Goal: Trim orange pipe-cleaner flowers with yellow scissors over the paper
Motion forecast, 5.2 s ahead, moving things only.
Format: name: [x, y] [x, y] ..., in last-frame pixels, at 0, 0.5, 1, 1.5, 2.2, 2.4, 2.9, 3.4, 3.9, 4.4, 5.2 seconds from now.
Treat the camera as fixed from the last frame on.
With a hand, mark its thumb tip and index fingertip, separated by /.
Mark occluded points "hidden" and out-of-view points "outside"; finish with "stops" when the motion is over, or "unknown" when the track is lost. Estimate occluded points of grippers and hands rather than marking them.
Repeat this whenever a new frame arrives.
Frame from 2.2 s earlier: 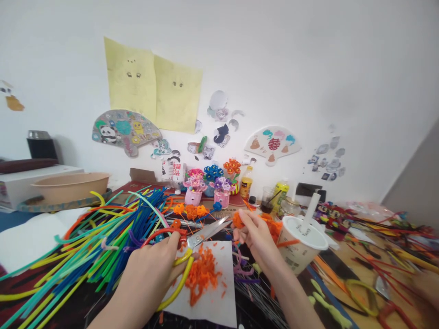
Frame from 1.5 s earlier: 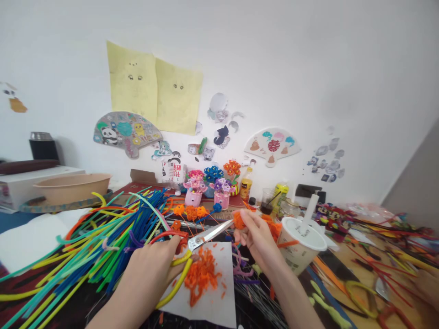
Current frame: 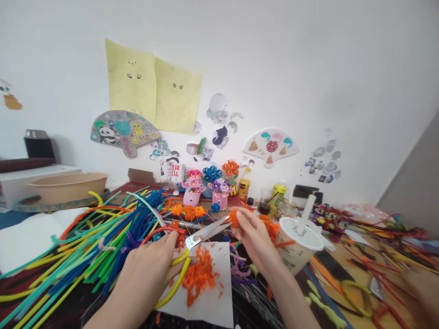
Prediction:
scissors with yellow and red handles: [189, 243] [188, 243] [188, 243] [185, 240] [177, 229] [184, 236] [187, 238] [187, 241] [188, 241] [186, 243] [185, 239]
left hand: [182, 253]/[173, 252] [176, 256]/[171, 259] [174, 255]/[170, 259] [177, 251]/[173, 236] [172, 240]/[162, 238] [178, 245]/[165, 242] [173, 252]/[170, 248] [172, 255]/[170, 258] [177, 251]/[170, 259] [184, 253]/[170, 253] [185, 250]/[173, 247]
right hand: [238, 213]/[232, 211] [238, 214]/[231, 212] [238, 213]/[231, 211] [239, 212]/[233, 212] [229, 223]/[228, 214] [233, 216]/[230, 219] [239, 214]/[231, 211] [240, 217]/[230, 208] [239, 216]/[229, 208] [242, 211]/[237, 217] [238, 215]/[233, 210]

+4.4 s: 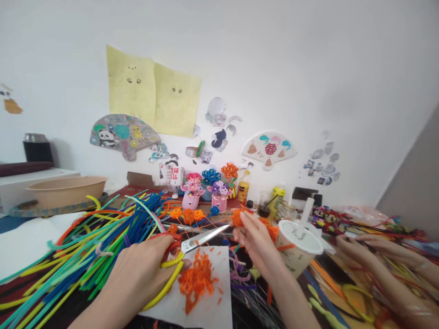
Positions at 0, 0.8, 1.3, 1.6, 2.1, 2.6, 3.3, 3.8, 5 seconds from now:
scissors with yellow and red handles: [185, 247] [184, 242] [184, 245] [184, 246] [185, 247] [185, 246] [184, 248] [182, 245] [175, 232]
orange pipe-cleaner flower: [237, 218] [233, 220] [235, 221] [235, 221] [236, 221] [234, 220] [233, 220] [234, 222] [222, 225]
left hand: [183, 257]/[169, 257] [183, 253]/[171, 250] [185, 252]/[169, 260] [183, 255]/[168, 263] [184, 256]/[168, 269] [184, 263]/[170, 267] [185, 260]/[170, 272] [179, 262]/[169, 258] [184, 242]/[173, 251]
right hand: [241, 213]/[236, 219] [237, 218]/[232, 212] [239, 222]/[233, 212] [239, 223]/[234, 212] [240, 225]/[235, 214] [237, 224]/[232, 213] [236, 225]/[232, 212] [236, 223]/[233, 213] [223, 227]/[219, 217]

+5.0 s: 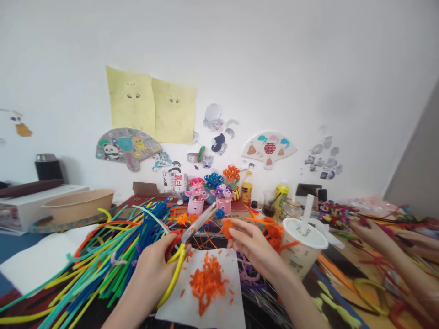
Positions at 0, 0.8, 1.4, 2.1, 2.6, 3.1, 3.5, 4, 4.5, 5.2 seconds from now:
scissors with yellow and red handles: [185, 238] [175, 232] [174, 231] [178, 235] [181, 236] [179, 235] [184, 241] [189, 246] [188, 242] [194, 245]
orange pipe-cleaner flower: [227, 228] [205, 219] stops
orange pipe-cleaner flower: hidden hidden hidden hidden hidden hidden [223, 226] [230, 234] [230, 245] [241, 233]
left hand: [193, 247]/[184, 256] [190, 241]/[184, 246] [186, 243]/[179, 247] [187, 248]/[181, 249] [189, 250]/[182, 252] [194, 250]/[185, 251] [203, 260]/[191, 263] [206, 260]/[198, 266] [199, 256]/[189, 263] [193, 255]/[181, 254]
right hand: [230, 230]/[225, 221] [224, 247]/[220, 234] unknown

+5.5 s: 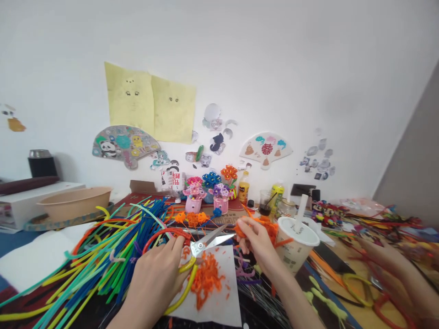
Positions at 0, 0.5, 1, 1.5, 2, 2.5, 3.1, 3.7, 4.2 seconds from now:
left hand: [188, 259]/[180, 252] [186, 259]/[180, 252] [188, 259]/[183, 256] [184, 262]/[183, 259] [185, 261]/[182, 261] [183, 263]/[181, 267] [183, 263]/[180, 268] [189, 260]/[179, 259] [186, 254]/[178, 251]
right hand: [238, 219]/[237, 227] [242, 220]/[233, 222] [244, 219]/[233, 219] [244, 218]/[232, 218] [243, 219]/[232, 218] [243, 219]/[232, 218] [243, 219]/[232, 221] [241, 219]/[237, 230] [241, 219]/[241, 244]

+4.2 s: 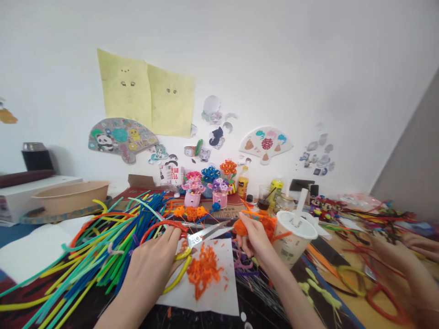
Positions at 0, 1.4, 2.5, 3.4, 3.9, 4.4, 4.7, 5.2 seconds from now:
orange pipe-cleaner flower: [240, 227] [239, 230] [233, 222] stops
left hand: [184, 247]/[176, 244] [177, 257]/[177, 252] [175, 256]/[173, 258] [187, 253]/[175, 262] [189, 254]/[176, 264] [190, 257]/[178, 264] [190, 252]/[179, 257] [191, 255]/[181, 258]
right hand: [239, 213]/[239, 238] [236, 216]/[241, 235] [234, 218]/[225, 221] [230, 229]/[228, 217] [232, 224]/[228, 219] [235, 221]/[229, 214] [237, 219]/[231, 213] [235, 222]/[230, 214]

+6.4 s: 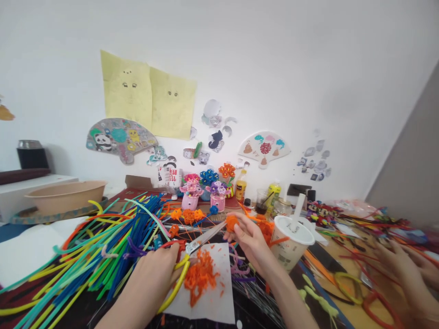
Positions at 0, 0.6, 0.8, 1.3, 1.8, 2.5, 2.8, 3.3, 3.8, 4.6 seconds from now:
left hand: [185, 257]/[176, 262] [182, 258]/[177, 262] [177, 261]/[175, 265] [186, 260]/[176, 264] [185, 262]/[176, 263] [185, 257]/[176, 256] [182, 260]/[174, 259] [180, 261]/[175, 261] [184, 260]/[175, 264] [180, 253]/[170, 252]

